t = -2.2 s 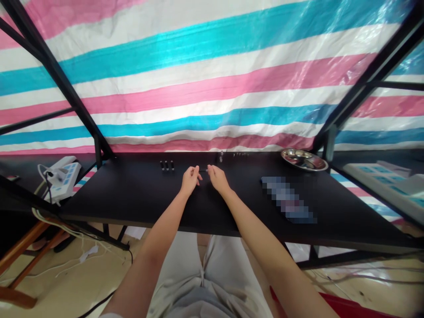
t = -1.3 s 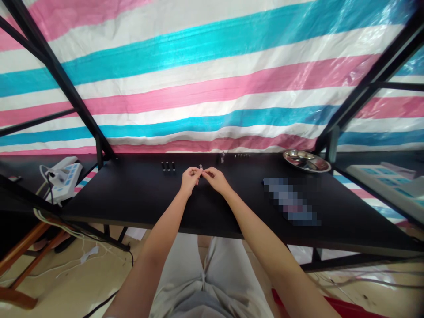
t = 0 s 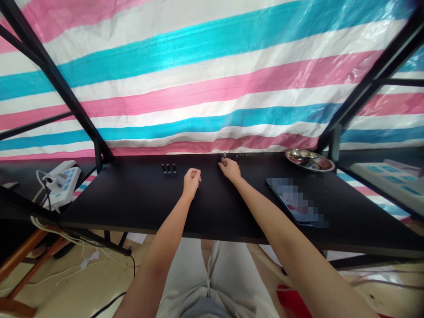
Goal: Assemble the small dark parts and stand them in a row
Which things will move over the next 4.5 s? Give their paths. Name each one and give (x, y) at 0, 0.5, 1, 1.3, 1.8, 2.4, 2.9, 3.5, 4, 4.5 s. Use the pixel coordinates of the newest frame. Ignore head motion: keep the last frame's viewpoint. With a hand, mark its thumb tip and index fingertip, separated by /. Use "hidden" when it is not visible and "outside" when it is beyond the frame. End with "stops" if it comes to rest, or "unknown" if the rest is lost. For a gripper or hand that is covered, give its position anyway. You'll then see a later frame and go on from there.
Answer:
small dark part with clear end: (174, 169) (174, 169) (174, 169) (174, 169) (174, 169) (174, 169) (175, 169) (191, 172) (208, 175) (209, 175)
left hand: (200, 170)/(199, 174) (201, 170)/(200, 174) (203, 172)/(200, 174) (202, 172)/(201, 174) (202, 172)/(202, 174) (194, 173)/(178, 163) (188, 170)/(170, 166) (187, 166)/(188, 168) (207, 174)/(208, 171) (205, 169)/(206, 176)
right hand: (220, 164)/(220, 164) (219, 164)/(220, 164) (224, 165)/(224, 164) (224, 164)/(225, 164) (223, 165)/(225, 164) (220, 166)/(221, 164) (211, 175)/(210, 172) (211, 175)/(211, 175) (215, 170)/(214, 176) (215, 170)/(215, 178)

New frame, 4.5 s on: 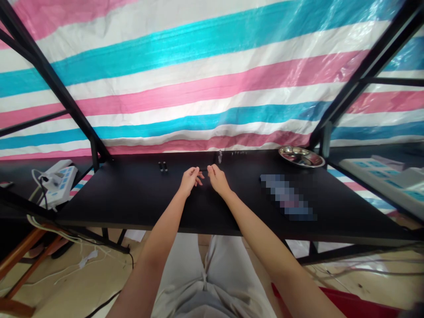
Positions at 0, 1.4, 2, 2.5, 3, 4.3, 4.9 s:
left hand: (200, 166)/(201, 173) (188, 163)/(189, 168) (198, 168)/(197, 172) (196, 169)/(195, 170) (196, 169)/(193, 170) (204, 178)/(205, 178) (201, 172)/(203, 172)
right hand: (209, 167)/(210, 175) (205, 174)/(204, 173) (201, 176)/(200, 174) (202, 180)/(197, 176) (201, 179)/(197, 177) (214, 165)/(215, 166) (212, 170)/(210, 168)

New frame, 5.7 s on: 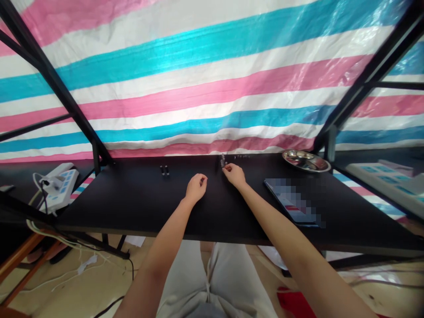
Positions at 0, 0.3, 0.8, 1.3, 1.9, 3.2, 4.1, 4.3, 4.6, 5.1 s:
small dark part with clear end: (167, 170) (167, 170) (167, 170) (167, 170) (167, 171) (203, 177) stops
left hand: (205, 180)/(207, 182) (205, 181)/(208, 182) (205, 181)/(207, 182) (184, 166)/(185, 167) (166, 170)/(167, 167) (201, 178)/(200, 177) (197, 175)/(195, 174) stops
right hand: (224, 169)/(224, 170) (223, 169)/(223, 168) (223, 168)/(225, 168) (225, 171)/(223, 170) (220, 174)/(217, 173) (212, 176)/(211, 183) (215, 175)/(214, 181) (215, 175)/(214, 181) (215, 174)/(214, 181) (211, 177)/(211, 183)

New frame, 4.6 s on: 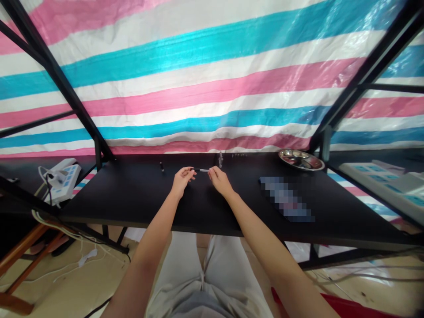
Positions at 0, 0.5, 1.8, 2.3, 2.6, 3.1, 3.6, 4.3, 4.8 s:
small dark part with clear end: (202, 170) (201, 172) (220, 166) (221, 165) (222, 167) (222, 167) (222, 167) hidden hidden
small dark part with clear end: (162, 167) (162, 167) (162, 167) (162, 167) (162, 167) (162, 167) (162, 167) (164, 165) (190, 170)
left hand: (194, 171)/(193, 169) (195, 171)/(194, 170) (193, 170)/(192, 171) (209, 175)/(206, 173) (213, 169)/(212, 168) (217, 170)/(215, 169) (195, 168)/(191, 158) (171, 163)/(166, 160) (190, 164)/(191, 163)
right hand: (210, 169)/(209, 176) (206, 172)/(207, 178) (219, 168)/(220, 169) (220, 169)/(221, 168) (228, 168)/(225, 166) (229, 168)/(225, 165) (227, 165)/(224, 162) (220, 167)/(217, 165) (212, 170)/(210, 167)

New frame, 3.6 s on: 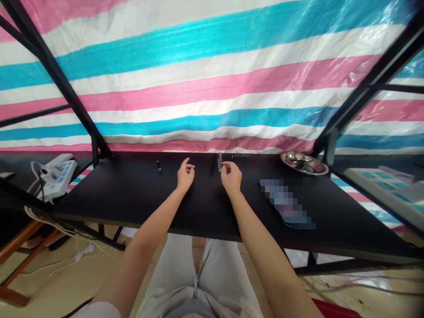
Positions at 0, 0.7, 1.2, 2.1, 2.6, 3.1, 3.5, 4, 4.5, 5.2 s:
small dark part with clear end: (159, 166) (160, 164) (186, 170) (198, 173) (198, 171) (197, 171) (194, 173) (205, 174) (220, 171) (220, 173)
small dark sleeve piece: hidden hidden hidden hidden hidden hidden hidden (192, 168) (210, 171) hidden
left hand: (192, 169)/(188, 158) (167, 162)/(162, 159) (186, 165)/(188, 163) (199, 175)/(200, 172) (197, 171)/(198, 171) (194, 166)/(192, 173) (189, 164)/(186, 170) (196, 167)/(194, 168) (212, 171)/(211, 170) (206, 178)/(204, 168)
right hand: (225, 167)/(221, 164) (218, 169)/(214, 166) (209, 171)/(206, 169) (204, 172)/(204, 180) (203, 171)/(203, 178) (201, 171)/(201, 177) (198, 178)/(199, 179) (207, 179)/(207, 179) (219, 173)/(220, 173) (218, 177)/(221, 175)

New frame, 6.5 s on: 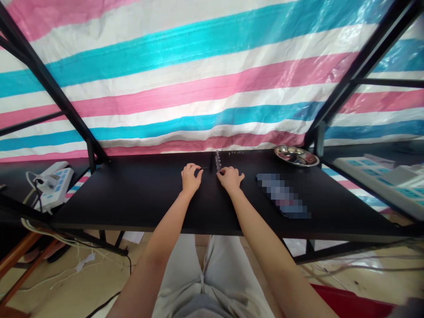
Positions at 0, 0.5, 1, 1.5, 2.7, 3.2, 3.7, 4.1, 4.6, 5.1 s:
small dark sleeve piece: (199, 170) (199, 169) (200, 168) (204, 168) (198, 168) (195, 165) (197, 167) (192, 164) (157, 167) (155, 168)
left hand: (201, 171)/(201, 170) (200, 170)/(200, 168) (200, 169)/(201, 167) (204, 172)/(207, 166) (202, 170)/(202, 167) (199, 165)/(197, 165) (203, 169)/(204, 171) (197, 168)/(196, 170) (159, 171)/(158, 172) (158, 174)/(156, 174)
right hand: (219, 173)/(220, 173) (214, 173)/(215, 175) (212, 175)/(213, 176) (211, 174)/(213, 176) (208, 173)/(208, 174) (205, 172)/(206, 173) (205, 172)/(205, 172) (205, 173)/(203, 170) (209, 172)/(204, 171) (222, 168)/(218, 166)

